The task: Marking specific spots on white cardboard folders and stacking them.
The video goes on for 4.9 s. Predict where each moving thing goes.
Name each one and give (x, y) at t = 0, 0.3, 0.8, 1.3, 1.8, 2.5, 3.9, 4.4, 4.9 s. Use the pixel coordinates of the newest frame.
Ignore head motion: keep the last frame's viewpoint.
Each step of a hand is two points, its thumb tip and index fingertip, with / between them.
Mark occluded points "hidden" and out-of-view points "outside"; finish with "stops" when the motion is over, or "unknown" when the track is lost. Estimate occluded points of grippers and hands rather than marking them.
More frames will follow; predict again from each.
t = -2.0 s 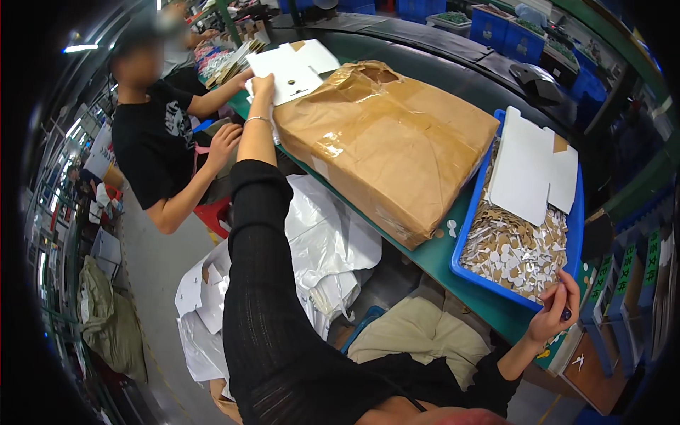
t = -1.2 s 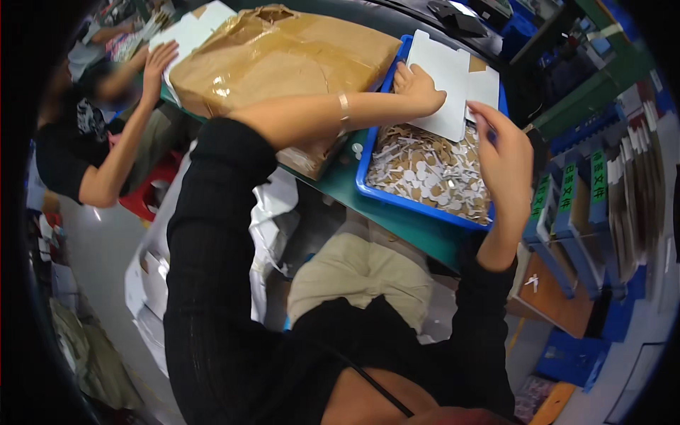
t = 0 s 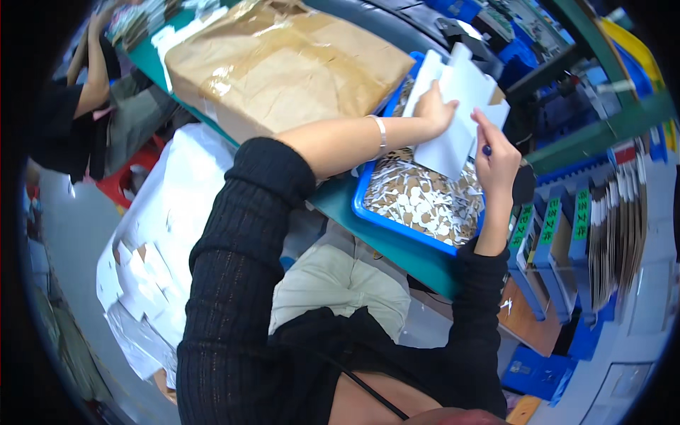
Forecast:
small bunch of white cardboard folders: (457, 112) (495, 115) (472, 186) (468, 171) (441, 169) (445, 173) (441, 160) (433, 172) (436, 153)
blue-handled metal awl: (487, 151) (502, 179) (524, 231) (540, 285) (462, 246) (495, 305) (524, 292) (448, 253) (501, 298)
left hand: (457, 107)/(443, 91) (467, 117)/(458, 97) (434, 188)/(428, 164) (445, 153)/(435, 137) (426, 153)/(409, 140) (435, 153)/(420, 138) (427, 136)/(413, 123) (419, 145)/(410, 127) (418, 113)/(413, 97)
right hand: (491, 139)/(487, 121) (583, 209)/(592, 200) (515, 218)/(520, 206) (572, 311)/(564, 285) (500, 275)/(477, 283) (514, 365)/(490, 350) (539, 307)/(519, 302) (483, 274)/(460, 283) (530, 347)/(506, 337)

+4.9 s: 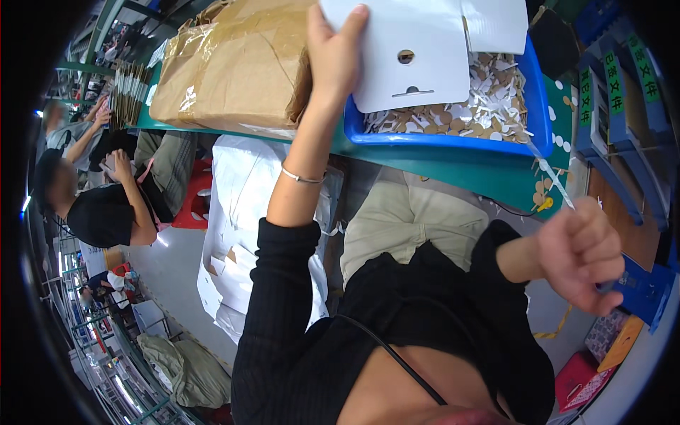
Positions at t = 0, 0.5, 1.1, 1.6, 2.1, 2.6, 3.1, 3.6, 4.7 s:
small bunch of white cardboard folders: (427, 40) outside (86, 90) (150, 110) stops
blue-handled metal awl: (569, 204) (513, 118) (503, 76) (504, 73) (466, 75) stops
left hand: (359, 12)/(348, 1) outside (87, 101)/(79, 116) (168, 120)/(166, 133) (106, 79)/(109, 73) unknown
right hand: (614, 288)/(580, 270) (505, 77)/(502, 56) (536, 33)/(516, 26) (533, 32)/(516, 16) (506, 69)/(515, 53) unknown

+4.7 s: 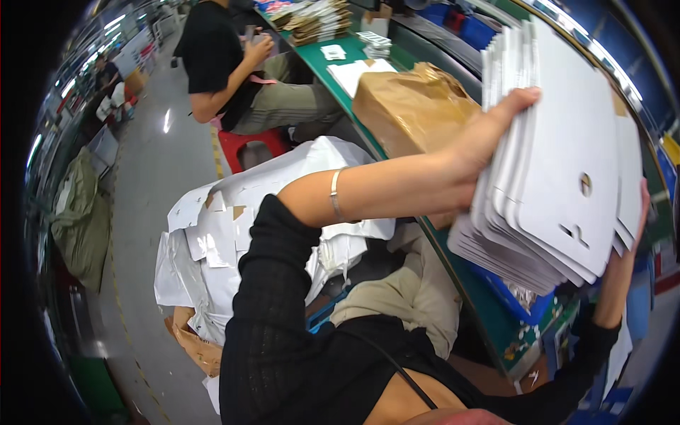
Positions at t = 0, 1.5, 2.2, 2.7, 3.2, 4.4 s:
thick stack of white cardboard folders: (552, 159) (373, 58) (377, 49) stops
left hand: (547, 94)/(519, 112) (353, 55)/(347, 65) (329, 62)/(340, 65) (331, 68)/(345, 59) (544, 200)/(530, 187) (525, 192)/(515, 178)
right hand: (645, 198)/(635, 177) (414, 48)/(401, 55) (435, 22)/(430, 34) (578, 262)/(577, 251) (529, 253)/(532, 264) (539, 247)/(534, 260)

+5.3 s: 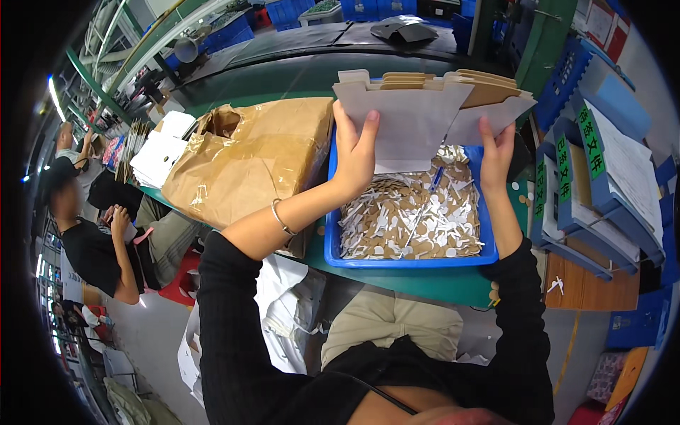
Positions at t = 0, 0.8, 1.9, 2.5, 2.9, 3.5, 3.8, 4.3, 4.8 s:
small bunch of white cardboard folders: (425, 119) (417, 111) (431, 110) (388, 117) (396, 129) (415, 175) (383, 194) (385, 196) (389, 189)
blue-handled metal awl: (431, 191) (431, 191) (431, 191) (426, 197) (456, 200) (466, 230) (451, 249) (425, 239) (395, 229)
left hand: (377, 116)/(364, 99) (370, 108)/(359, 95) (335, 93)/(360, 93) (348, 74)/(332, 57) (371, 112)/(363, 104) (391, 149)/(377, 133) (372, 171)/(354, 161) (370, 175)/(352, 159) (371, 173)/(350, 165)
right hand: (480, 122)/(492, 109) (477, 124)/(490, 106) (481, 130)/(501, 117) (441, 167)/(447, 184) (509, 175)/(495, 175) (552, 255)/(518, 270) (534, 271)/(496, 287) (509, 255)/(472, 275) (445, 244)/(432, 269)

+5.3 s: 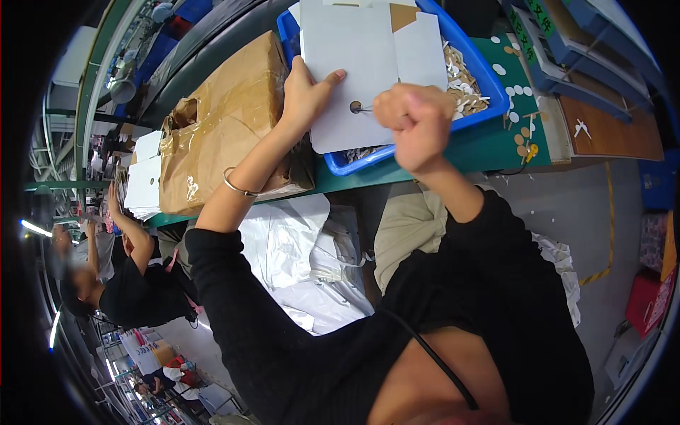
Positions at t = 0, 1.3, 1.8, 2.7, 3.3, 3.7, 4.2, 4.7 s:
small bunch of white cardboard folders: (367, 69) (365, 67) (357, 65) (363, 67) (366, 65) (368, 66) (350, 81) (341, 87)
blue-handled metal awl: (382, 107) (393, 123) (401, 78) (405, 119) (471, 82) (408, 107) (387, 81) (394, 100)
left hand: (339, 72)/(313, 75) (339, 70)/(317, 68) (303, 45)/(328, 48) (332, 31)/(358, 42) (331, 39)/(344, 50) (335, 45)/(346, 52) (324, 42)/(328, 50) (315, 32)/(321, 41)
right hand: (405, 97)/(415, 128) (438, 126)/(440, 151) (375, 103)/(403, 66) (396, 126)/(379, 82) (466, 77)/(441, 50) (424, 98)/(389, 79) (438, 71)/(396, 65) (427, 89)/(375, 84)

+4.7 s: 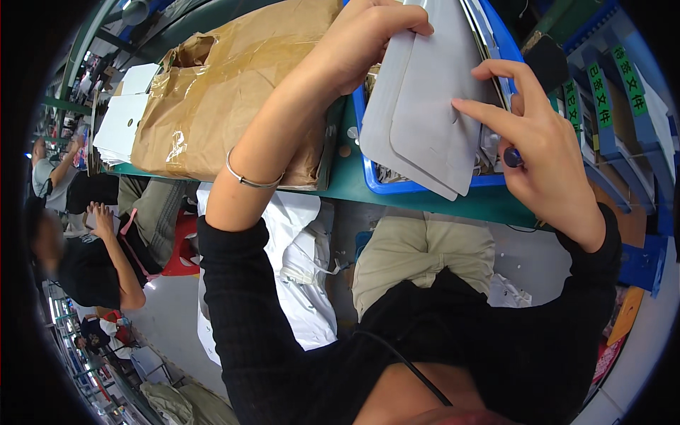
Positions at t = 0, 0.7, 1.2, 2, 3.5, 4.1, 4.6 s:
small bunch of white cardboard folders: (430, 98) (460, 88) (475, 91) (434, 81) (457, 85) (457, 83) (479, 13)
blue-handled metal awl: (513, 155) (499, 151) (522, 163) (508, 171) hidden (486, 135) (577, 64)
left hand: (433, 23)/(426, 34) (445, 34)/(432, 62) (452, 29)/(446, 66) outside/(411, 9) (441, 47)/(448, 69) (426, 46)/(418, 45) (414, 26)/outside
right hand: (515, 144)/(476, 116) (474, 157)/(447, 94) (481, 185)/(461, 118) (486, 164)/(461, 112) (480, 159)/(488, 134) (393, 161)/(422, 101) (555, 50)/(557, 37)

